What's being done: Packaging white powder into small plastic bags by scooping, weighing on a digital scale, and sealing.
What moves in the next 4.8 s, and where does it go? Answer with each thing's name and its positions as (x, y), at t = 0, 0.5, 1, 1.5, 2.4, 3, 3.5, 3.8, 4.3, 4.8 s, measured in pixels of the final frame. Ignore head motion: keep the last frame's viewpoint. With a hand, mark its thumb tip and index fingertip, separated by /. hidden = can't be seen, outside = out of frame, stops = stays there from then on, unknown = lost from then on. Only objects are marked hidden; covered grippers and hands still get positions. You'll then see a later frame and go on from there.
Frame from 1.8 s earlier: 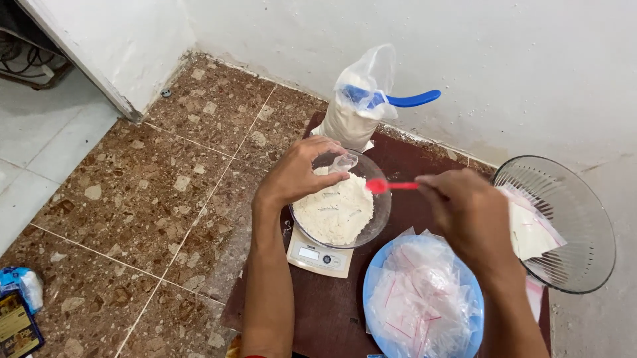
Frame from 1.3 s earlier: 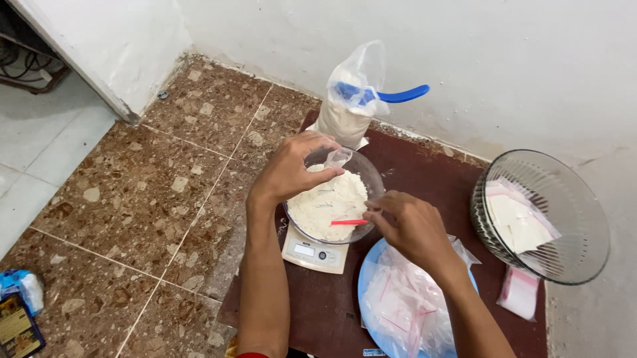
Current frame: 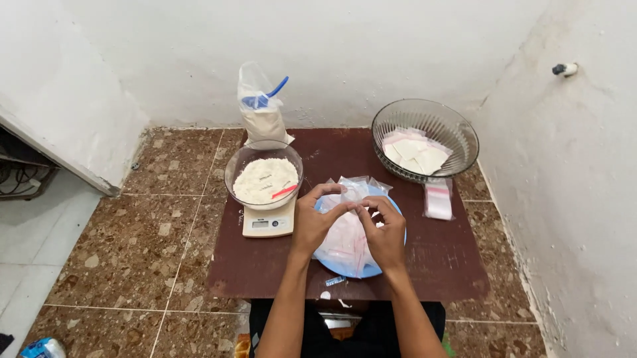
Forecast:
small clear zip bag: (352, 198) (359, 221) (363, 231) (358, 232) (358, 221) (354, 217) (358, 213) (359, 217) (354, 218) (354, 217)
left hand: (357, 205)/(344, 190) (348, 216)/(349, 215) (356, 224)/(357, 224) (355, 224)/(356, 222) (348, 210)/(355, 208) (359, 216)/(352, 208) (354, 220)/(357, 209) (355, 222)/(358, 212) (362, 220)/(357, 208) (357, 218)/(348, 207)
right hand: (358, 205)/(359, 205) (370, 218)/(370, 219) (373, 225)/(372, 223) (366, 224)/(366, 222) (372, 211)/(369, 211) (375, 216)/(372, 209) (363, 219)/(359, 217) (370, 220)/(365, 221) (366, 222)/(361, 216) (366, 224)/(365, 220)

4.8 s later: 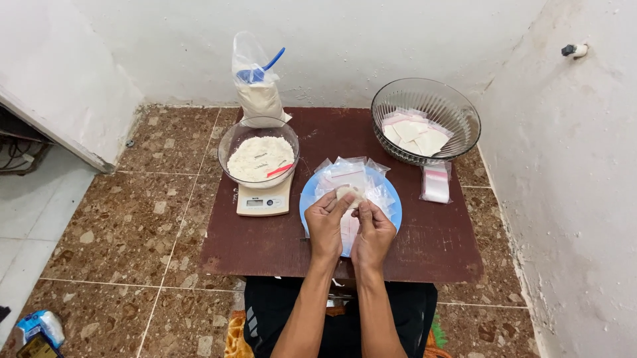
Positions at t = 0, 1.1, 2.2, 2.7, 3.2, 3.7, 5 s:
left hand: (352, 196)/(344, 186) (349, 195)/(346, 188) (356, 202)/(349, 192) (349, 204)/(347, 194) (349, 204)/(347, 194) (346, 203)/(341, 193) (371, 190)/(366, 182)
right hand: (362, 204)/(361, 200) (359, 201)/(357, 198) (365, 201)/(362, 197) (357, 205)/(355, 200) (363, 201)/(360, 198) (355, 212)/(351, 212) (355, 215)/(352, 215)

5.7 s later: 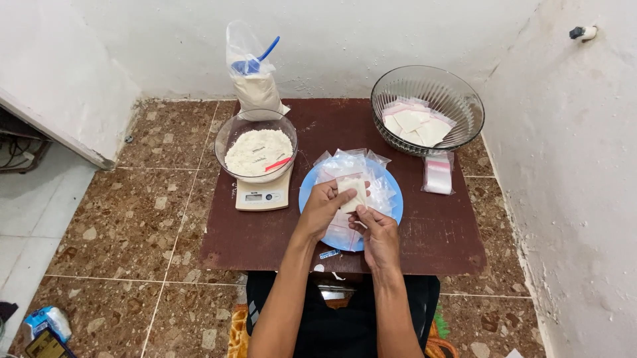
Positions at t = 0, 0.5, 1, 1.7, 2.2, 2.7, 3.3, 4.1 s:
small clear zip bag: (351, 194) (351, 195) (350, 195) (350, 191) (348, 189) (345, 184) (345, 190) (361, 183)
left hand: (356, 192)/(359, 183) (355, 186)/(355, 178) (373, 186)/(367, 178) (361, 171)/(365, 167) (356, 170)/(365, 168) (335, 151)/(361, 162) (308, 154)/(360, 171) (361, 156)/(374, 168)
right hand: (359, 208)/(353, 206) (359, 210)/(353, 209) (357, 210)/(352, 209) (357, 206)/(351, 204) (339, 192)/(335, 197) (338, 202)/(334, 203) (393, 194)/(342, 193) (362, 183)/(349, 180)

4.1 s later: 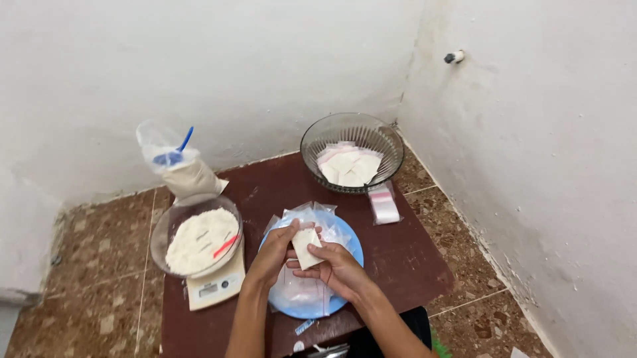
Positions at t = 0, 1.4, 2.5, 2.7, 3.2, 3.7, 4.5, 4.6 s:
small clear zip bag: (308, 246) (356, 154) hidden hidden hidden hidden hidden hidden
small clear zip bag: hidden hidden hidden hidden (276, 231) (273, 237) (271, 247) (274, 247)
left hand: (299, 220)/(317, 225) (253, 222)/(268, 206) (256, 260)/(259, 247) (262, 260)/(264, 248) (262, 261)/(264, 249) (264, 260)/(267, 250) (276, 251)/(286, 253) (278, 252)/(286, 257)
right hand: (308, 246)/(296, 245) (366, 143)/(359, 143) (277, 230)/(274, 210) (274, 235)/(273, 216) (278, 233)/(275, 223) (273, 227)/(272, 223) (287, 244)/(279, 239) (289, 251)/(283, 245)

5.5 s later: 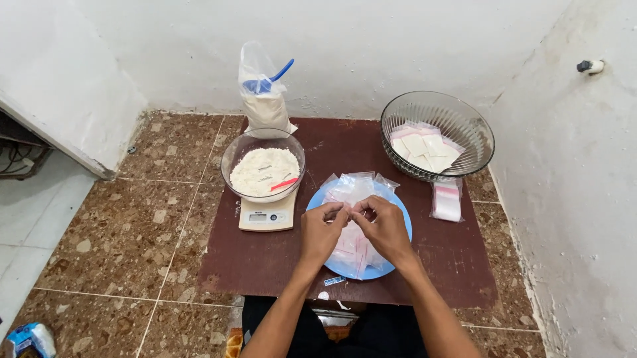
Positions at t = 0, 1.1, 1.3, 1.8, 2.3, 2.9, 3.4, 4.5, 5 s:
small red plastic spoon: (284, 184) (284, 184) (284, 184) (284, 184) (284, 184) (284, 184) (284, 184) (280, 167) (268, 171)
small clear zip bag: (351, 207) (350, 203) (353, 204) (352, 202) (347, 206) (309, 202) (275, 214) (263, 211) (255, 207)
left hand: (352, 209)/(349, 204) (357, 211)/(342, 179) (359, 208)/(350, 186) (357, 208)/(349, 189) (355, 210)/(348, 193) (319, 206)/(307, 190) (290, 215)/(272, 204) (277, 210)/(257, 204) (267, 205)/(247, 199)
right hand: (351, 216)/(352, 213) (360, 201)/(365, 200) (358, 202)/(364, 201) (355, 206)/(352, 199) (351, 207)/(347, 201) (356, 182)/(354, 179) (291, 169)/(288, 162) (299, 167)/(298, 162) (276, 167)/(276, 165)

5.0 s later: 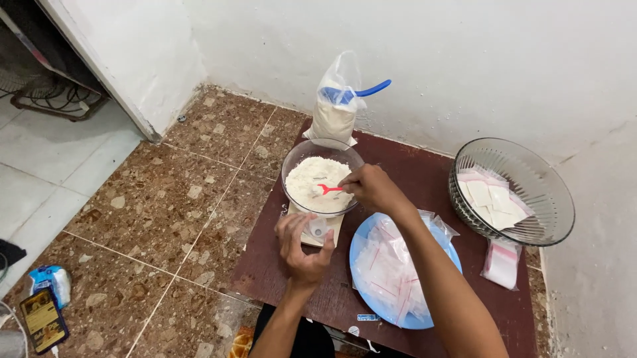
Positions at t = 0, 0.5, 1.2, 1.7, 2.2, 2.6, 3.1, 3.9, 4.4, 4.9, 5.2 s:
small red plastic spoon: (331, 189) (369, 166) (336, 164) (331, 178) (330, 175) (358, 161) (337, 175) (335, 201) (351, 206) stops
small clear zip bag: (317, 229) (322, 182) (322, 179) (280, 161) (290, 166) (322, 177) (323, 183) (313, 173) (371, 197) (433, 222) (447, 205)
left hand: (330, 229)/(311, 218) (338, 183)/(323, 161) (335, 181)/(323, 162) (291, 168)/(281, 152) (302, 174)/(290, 155) (334, 181)/(322, 159) (338, 184)/(327, 165) (324, 181)/(312, 159) (382, 203)/(374, 178) (424, 210)/(423, 204) (444, 194)/(443, 190)
right hand: (343, 188)/(341, 185) (393, 171)/(386, 166) (359, 162)/(360, 170) (347, 184)/(352, 179) (344, 176)/(343, 172) (379, 163)/(375, 156) (353, 172)/(352, 176) (341, 193)/(340, 188) (383, 204)/(381, 197) (455, 216)/(449, 213) (463, 199)/(460, 195)

